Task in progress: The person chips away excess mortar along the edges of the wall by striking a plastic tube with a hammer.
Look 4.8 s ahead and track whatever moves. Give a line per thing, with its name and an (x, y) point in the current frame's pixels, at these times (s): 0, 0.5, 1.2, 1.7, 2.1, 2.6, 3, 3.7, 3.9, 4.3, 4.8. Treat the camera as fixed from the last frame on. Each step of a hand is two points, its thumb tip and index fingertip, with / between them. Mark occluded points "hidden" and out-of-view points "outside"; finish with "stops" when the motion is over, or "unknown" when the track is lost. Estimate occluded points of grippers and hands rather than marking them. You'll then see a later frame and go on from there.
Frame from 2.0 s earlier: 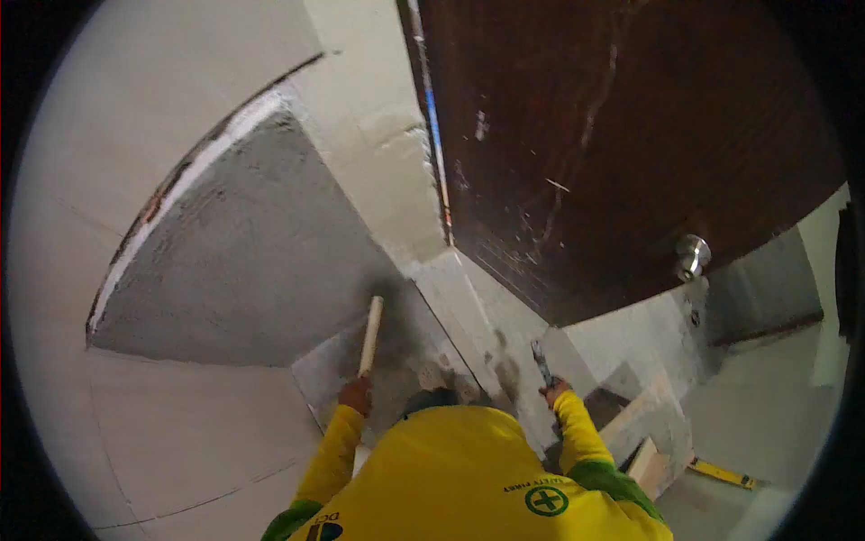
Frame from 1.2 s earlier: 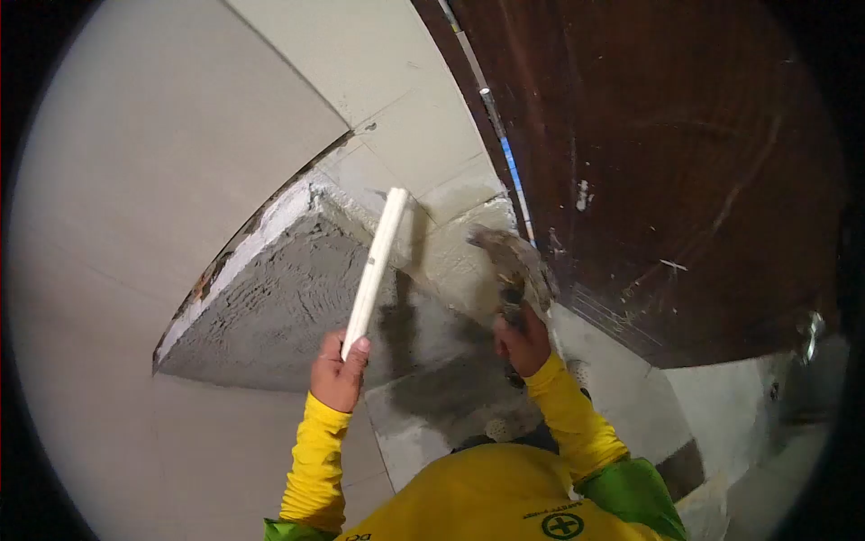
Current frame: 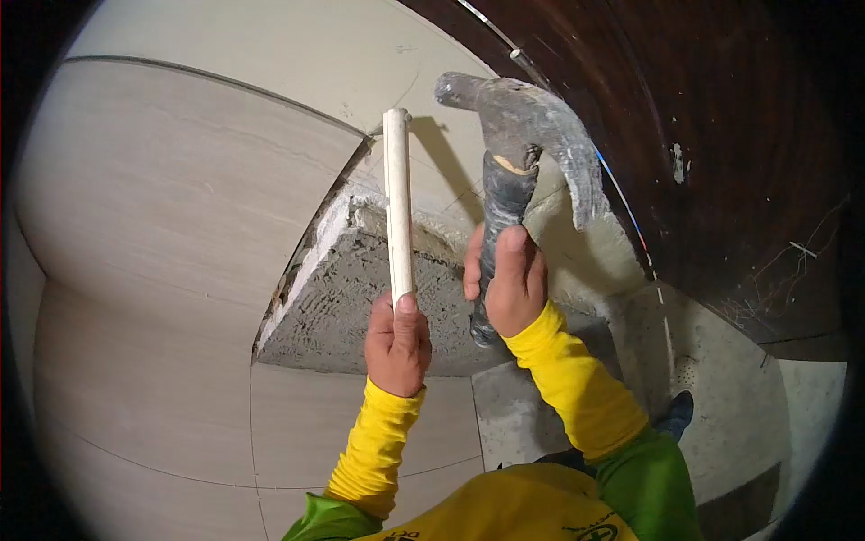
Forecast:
white plastic tube: (397, 216) (400, 211) (389, 228) (376, 226) (371, 226) (375, 242) (382, 231) (380, 244) (369, 237) stops
claw hammer: (508, 187) (474, 164) (485, 202) (507, 212) (490, 224) (457, 225) (500, 221) (466, 220) (484, 221) (472, 215) (454, 212)
left hand: (400, 298)/(418, 294) (415, 295)/(433, 290) (391, 305)/(403, 296) (369, 305)/(383, 299) (363, 304)/(379, 301) (372, 318)/(385, 310) (374, 305)/(388, 298) (373, 316)/(388, 309) (369, 311)/(380, 302) (375, 310)/(388, 303) (381, 311)/(396, 305)
right hand: (510, 224)/(475, 262) (487, 187)/(471, 238) (500, 228)/(466, 263) (491, 243)/(456, 268) (494, 255)/(450, 275) (468, 244)/(448, 277) (484, 250)/(456, 280) (465, 245)/(446, 277) (480, 249)/(453, 283) (471, 240)/(443, 271) (465, 226)/(440, 279)

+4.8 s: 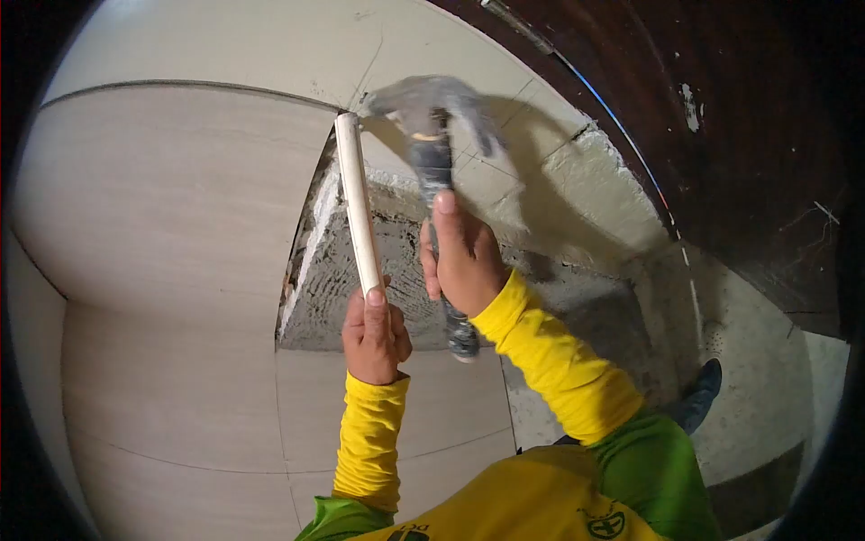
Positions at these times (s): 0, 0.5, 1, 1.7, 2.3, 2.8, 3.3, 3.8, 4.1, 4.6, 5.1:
white plastic tube: (357, 214) (353, 220) (378, 222) (359, 210) (353, 221) (352, 215) (386, 248) (407, 248) (384, 197) (351, 276) (337, 291)
claw hammer: (435, 176) (422, 188) (459, 187) (478, 182) (444, 194) (439, 191) (500, 228) (498, 284) (521, 254) (558, 208) (580, 203)
left hand: (372, 289)/(390, 281) (368, 294)/(386, 285) (384, 302)/(399, 295) (362, 286)/(383, 276) (359, 297)/(379, 287) (358, 293)/(378, 280) (378, 321)/(396, 312) (397, 326)/(412, 316) (384, 279)/(407, 269) (353, 348)/(378, 346) (335, 363)/(357, 361)
right hand: (445, 190)/(430, 251) (431, 203)/(422, 262) (470, 203)/(442, 256) (470, 209)/(435, 253) (443, 221)/(435, 258) (435, 221)/(428, 254) (506, 247)/(475, 289) (498, 304)/(491, 330) (531, 273)/(512, 305) (566, 244)/(544, 274) (599, 219)/(560, 249)

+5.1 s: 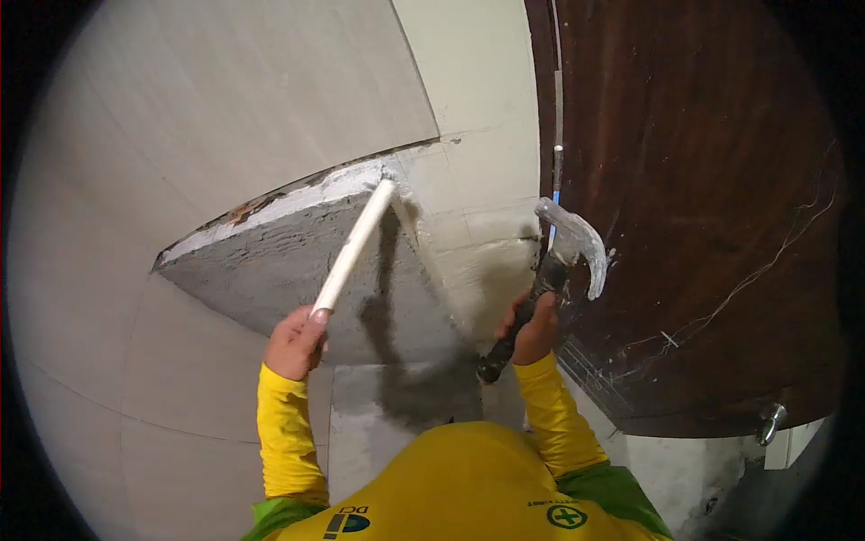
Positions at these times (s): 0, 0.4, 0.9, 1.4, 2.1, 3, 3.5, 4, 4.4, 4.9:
white plastic tube: (351, 253) (390, 221) (375, 214) (368, 209) stops
claw hammer: (547, 280) (494, 275) (450, 254) (457, 240) (459, 240) (448, 227) (427, 232) (446, 248) (434, 230) (430, 231)
left hand: (320, 312)/(330, 319) (364, 281)/(369, 291) (349, 267)/(349, 276) (343, 264)/(345, 267) (347, 267)/(352, 271) (353, 273)/(357, 276) (346, 275)/(350, 278) (344, 266)/(343, 275) stops
right hand: (556, 291)/(520, 298) (500, 290)/(465, 309) (452, 271)/(416, 287) (459, 255)/(415, 268) (448, 250)/(414, 265) (447, 242)/(410, 269) (444, 237)/(408, 262) (453, 262)/(412, 284) (436, 242)/(396, 267) (452, 237)/(404, 262)

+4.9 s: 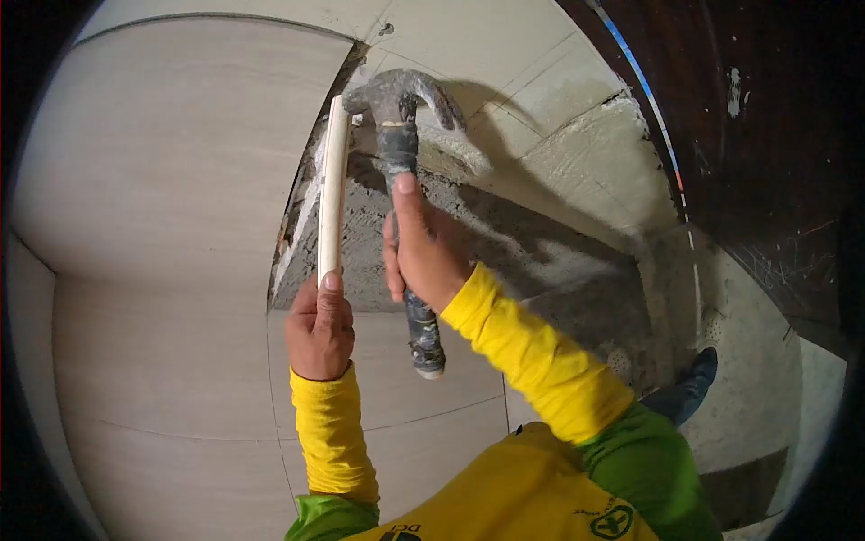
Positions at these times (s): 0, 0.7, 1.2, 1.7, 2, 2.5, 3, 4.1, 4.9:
white plastic tube: (333, 193) (328, 200) (337, 209) (334, 195) (357, 194) (369, 158) (363, 165) (355, 162) (322, 222)
claw hammer: (401, 172) (412, 171) (439, 169) (411, 168) (493, 174) (489, 149) (496, 155) (454, 133) (408, 224)
left hand: (330, 276)/(346, 277) (328, 281)/(345, 280) (326, 291)/(346, 286) (334, 276)/(354, 274) (347, 287)/(362, 288) (352, 254)/(368, 252) (349, 252)/(362, 249) (352, 252)/(376, 242) (317, 298)/(334, 292)
right hand: (432, 164)/(399, 230) (419, 177)/(398, 241) (446, 186)/(408, 247) (413, 177)/(407, 239) (503, 186)/(459, 244) (496, 185)/(447, 226) (484, 181)/(433, 227) (462, 152)/(445, 218) (413, 252)/(403, 290)

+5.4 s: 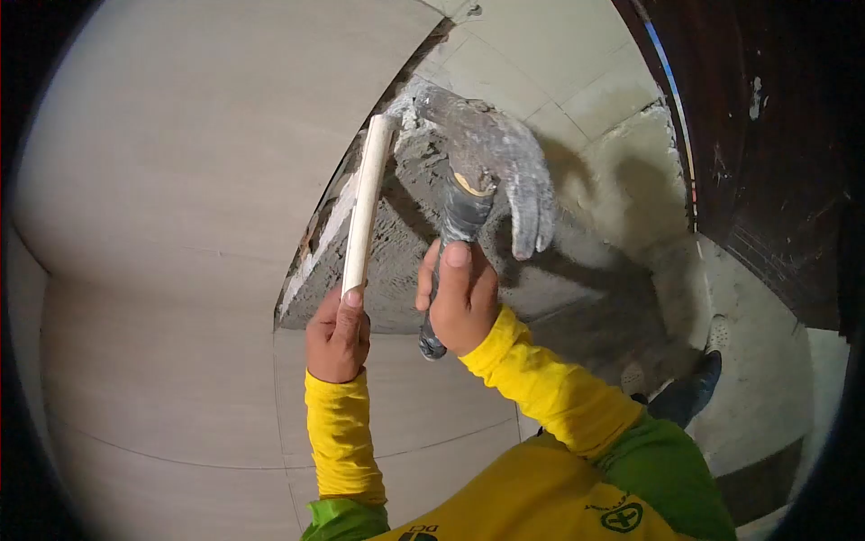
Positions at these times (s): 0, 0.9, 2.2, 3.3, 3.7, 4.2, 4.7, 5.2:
white plastic tube: (365, 211) (362, 213) (365, 214) (365, 215) (366, 216) (366, 233) (371, 215) (371, 239)
claw hammer: (466, 211) (468, 209) (448, 197) (436, 198) (452, 195) (430, 205) (465, 224) (471, 245)
left hand: (350, 290)/(368, 288) (343, 290)/(359, 296) (362, 289)/(377, 296) (364, 291)/(382, 294) (364, 292)/(385, 288) (375, 308)/(393, 308) (357, 292)/(375, 295) (355, 310)/(370, 315)
right hand: (451, 242)/(432, 285) (452, 236)/(431, 281) (430, 227)/(423, 248) (430, 213)/(422, 264) (438, 212)/(426, 247) (430, 214)/(435, 272) (463, 236)/(451, 276) (467, 253)/(446, 287)

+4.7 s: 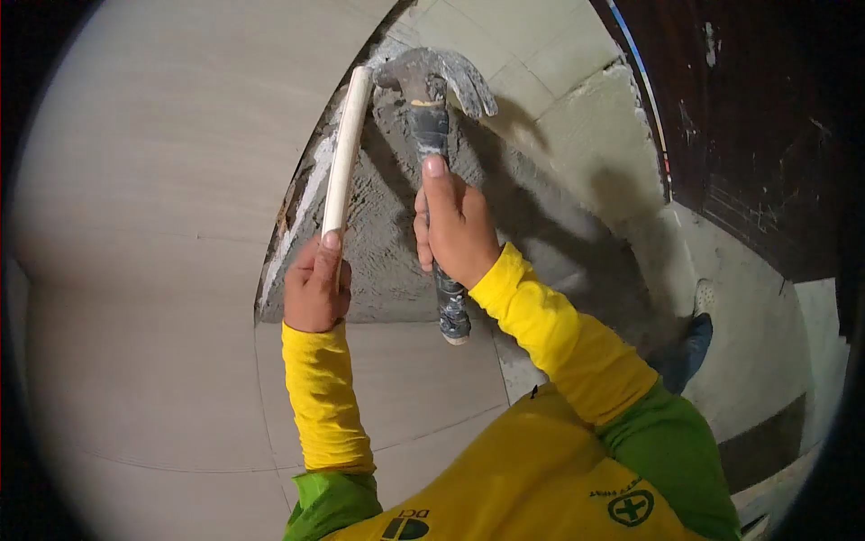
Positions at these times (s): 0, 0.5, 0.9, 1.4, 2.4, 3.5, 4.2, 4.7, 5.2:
white plastic tube: (343, 160) (343, 181) (351, 181) (379, 230) (359, 187) (343, 214) (318, 246) (319, 248) (335, 231)
claw hammer: (432, 154) (439, 170) (427, 164) (460, 193) (459, 187) (444, 206) (375, 234) (379, 238) (410, 223)
left hand: (330, 234)/(349, 241) (328, 254)/(344, 264) (343, 250)/(358, 258) (354, 300)/(362, 299) (344, 263)/(360, 268) (343, 288)/(358, 286) (317, 310)/(330, 306) (318, 309)/(333, 301) (331, 299)/(346, 301)
right hand: (431, 162)/(422, 210) (435, 175)/(417, 220) (421, 170)/(409, 209) (462, 207)/(445, 248) (461, 216)/(433, 246) (441, 224)/(430, 261) (375, 248)/(380, 278) (377, 252)/(379, 275) (407, 243)/(403, 276)

